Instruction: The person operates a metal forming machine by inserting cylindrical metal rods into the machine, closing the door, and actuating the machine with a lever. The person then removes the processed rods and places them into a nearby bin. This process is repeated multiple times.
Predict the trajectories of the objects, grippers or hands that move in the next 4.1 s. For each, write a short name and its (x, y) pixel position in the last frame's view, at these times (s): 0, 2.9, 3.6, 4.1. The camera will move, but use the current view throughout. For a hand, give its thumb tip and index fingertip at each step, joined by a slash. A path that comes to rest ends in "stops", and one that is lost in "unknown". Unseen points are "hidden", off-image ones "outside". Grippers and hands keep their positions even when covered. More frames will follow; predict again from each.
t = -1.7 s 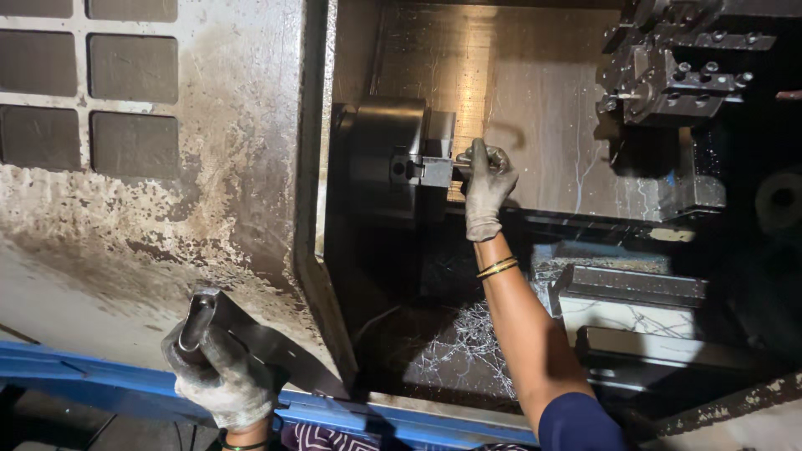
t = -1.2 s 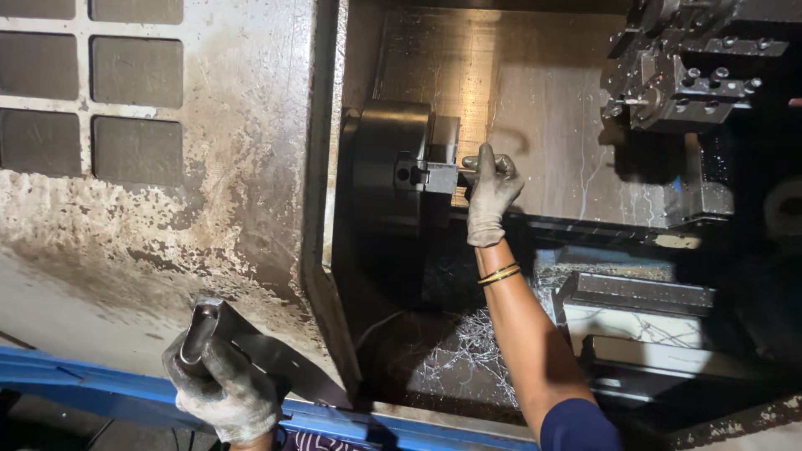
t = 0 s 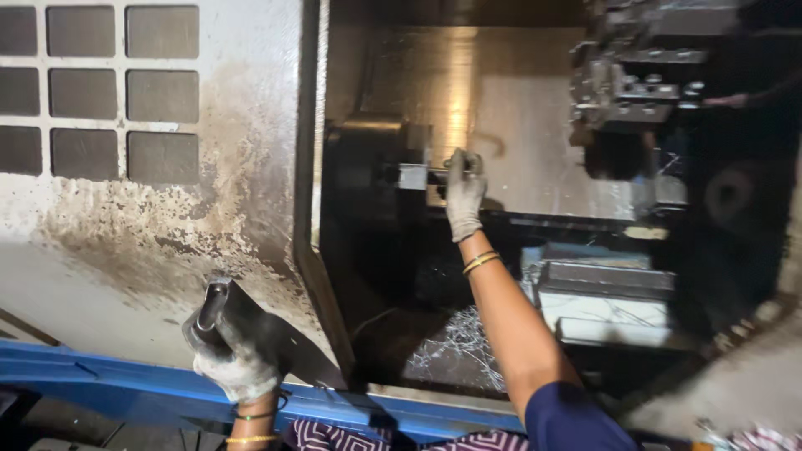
sliding machine door with grid window: (157, 197) (311, 259) stops
left hand: (223, 309)/(212, 307) outside outside outside

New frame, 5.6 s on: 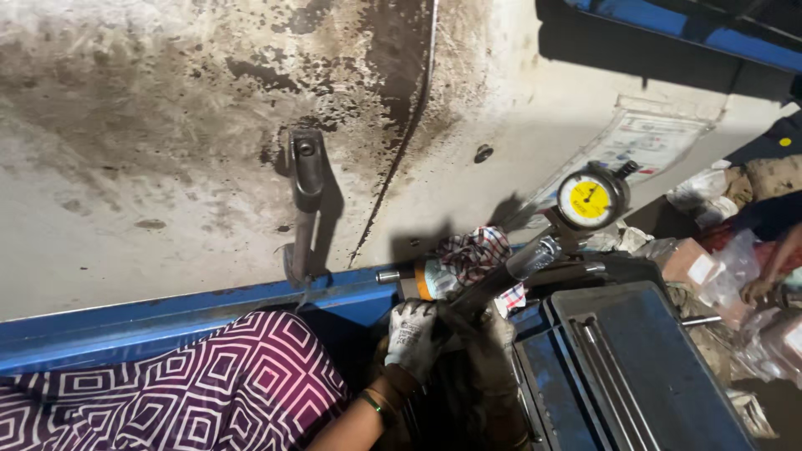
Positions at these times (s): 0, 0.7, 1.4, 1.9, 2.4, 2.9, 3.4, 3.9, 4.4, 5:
cylindrical metal rod with machined ends: (504, 278) (495, 284) (495, 281) (495, 282) (493, 279) (513, 282) (526, 296) (503, 290) (508, 289) (519, 306)
bore gauge with white dial: hidden hidden (523, 343) (528, 353) (545, 355) (740, 337) outside (783, 185) (750, 160) (733, 172)
left hand: (448, 327)/(442, 305) (442, 338)/(443, 305) (443, 340)/(444, 305) (445, 340)/(445, 305) (448, 343)/(442, 300) (482, 304)/(494, 260) (554, 283)/(551, 241) (504, 308)/(531, 274) (489, 272)/(502, 253) (528, 291)/(539, 264)
right hand: (475, 310)/(458, 300) (524, 322)/(520, 316) (507, 342)/(517, 327) (507, 346)/(533, 327) (541, 360)/(558, 338) (729, 366)/(731, 329) outside (756, 195)/outside (715, 186)/(792, 146) (761, 194)/(747, 148)

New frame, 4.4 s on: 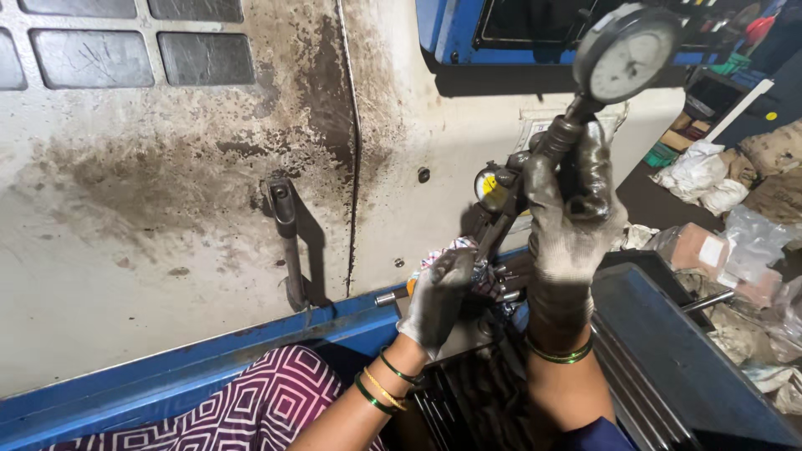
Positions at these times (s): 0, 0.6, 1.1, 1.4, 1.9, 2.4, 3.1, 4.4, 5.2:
cylindrical metal rod with machined ends: (466, 282) (467, 290) (470, 287) (465, 279) (468, 268) (466, 263) (461, 276) (464, 286) (347, 358)
bore gauge with white dial: (558, 144) (542, 154) (548, 155) (617, 148) (622, 294) (527, 341) hidden hidden hidden
left hand: (447, 270)/(455, 252) (470, 276)/(477, 253) (476, 275)/(487, 255) (475, 278)/(485, 256) (470, 266)/(475, 237) (445, 263)/(441, 240) (424, 305)/(421, 282) (421, 341)/(414, 315) (358, 370)/(329, 326)
right hand: (540, 166)/(581, 130) (557, 165)/(550, 137) (579, 168)/(552, 154) (625, 178)/(625, 153) (601, 301)/(620, 276) (521, 337)/(525, 327) (505, 333)/(509, 319) (446, 313)/(432, 305) (380, 331)/(357, 323)

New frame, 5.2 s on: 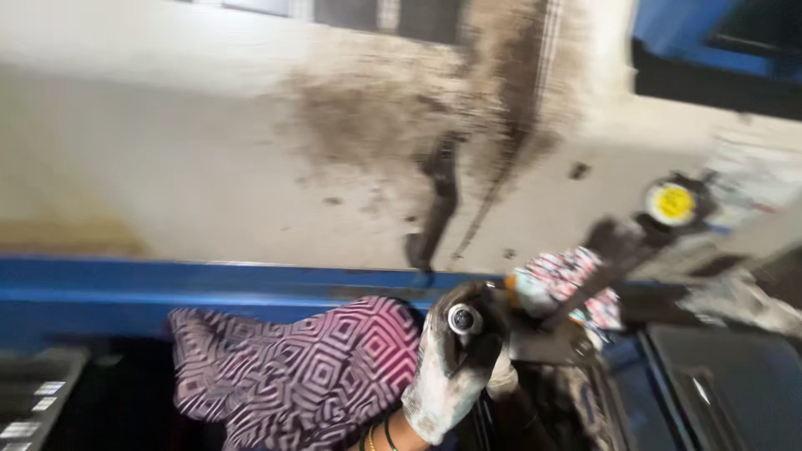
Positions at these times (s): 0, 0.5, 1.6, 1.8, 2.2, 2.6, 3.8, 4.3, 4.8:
cylindrical metal rod with machined ends: (465, 328) (265, 387) (147, 436) (145, 408) (105, 417) outside outside outside outside
left hand: (491, 342)/(473, 291) (268, 377)/(220, 355) outside/(88, 439) outside outside outside outside outside outside
right hand: (494, 316)/(471, 301) (296, 332)/(275, 325) (151, 426)/(137, 422) outside (63, 438)/outside (76, 435)/outside (102, 428)/outside (104, 432)/outside (96, 437)/outside

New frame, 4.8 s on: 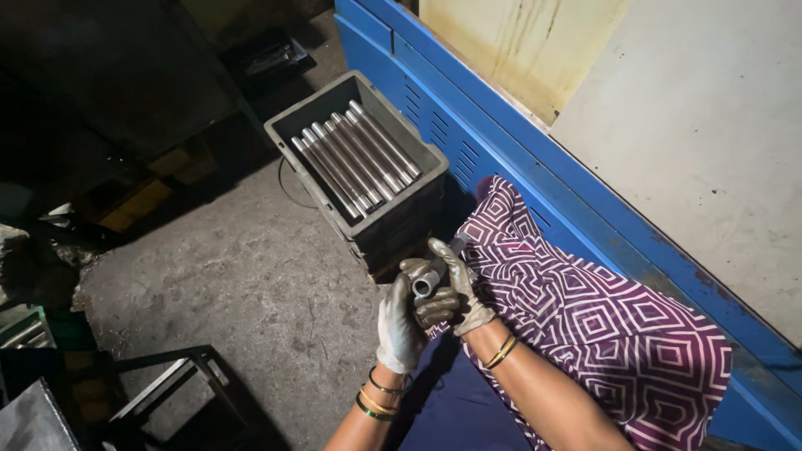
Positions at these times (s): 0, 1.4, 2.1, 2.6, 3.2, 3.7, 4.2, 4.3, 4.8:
cylindrical metal rod with machined ends: (440, 266) (448, 266) (422, 272) (408, 215) (394, 177) (385, 163) (374, 153) (373, 152) hidden
left hand: (395, 279)/(425, 270) (393, 311)/(408, 272) (443, 318)/(447, 325) (431, 234)/(435, 253) (425, 206)/(402, 197) (408, 194)/(410, 189) (405, 191)/(402, 193) (401, 190)/(401, 188) (437, 176)/(424, 151)
right hand: (437, 243)/(410, 265) (438, 249)/(417, 266) (417, 281)/(399, 289) (447, 269)/(431, 268) (449, 266)/(437, 266) (452, 273)/(435, 274) (468, 267)/(451, 262) (467, 264)/(451, 262) (557, 251)/(526, 227)

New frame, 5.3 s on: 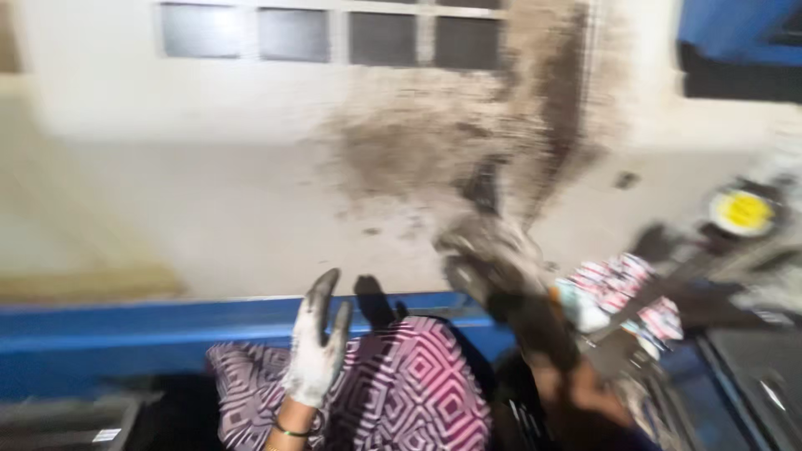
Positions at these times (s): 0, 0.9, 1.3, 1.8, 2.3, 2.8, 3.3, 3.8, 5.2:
left hand: (345, 305)/(332, 272) (467, 270)/(466, 255) (466, 272)/(466, 255) (467, 274)/(468, 256) (463, 275)/(458, 253) (462, 275)/(455, 250) (459, 278)/(456, 257) (457, 272)/(453, 247) (463, 270)/(460, 247)
right hand: (450, 262)/(449, 235) (449, 218)/(442, 195) (442, 213)/(438, 196) (437, 208)/(445, 202) (437, 209)/(434, 195) (439, 208)/(438, 196) (440, 208)/(444, 201) (442, 206)/(446, 188) (441, 208)/(450, 196)

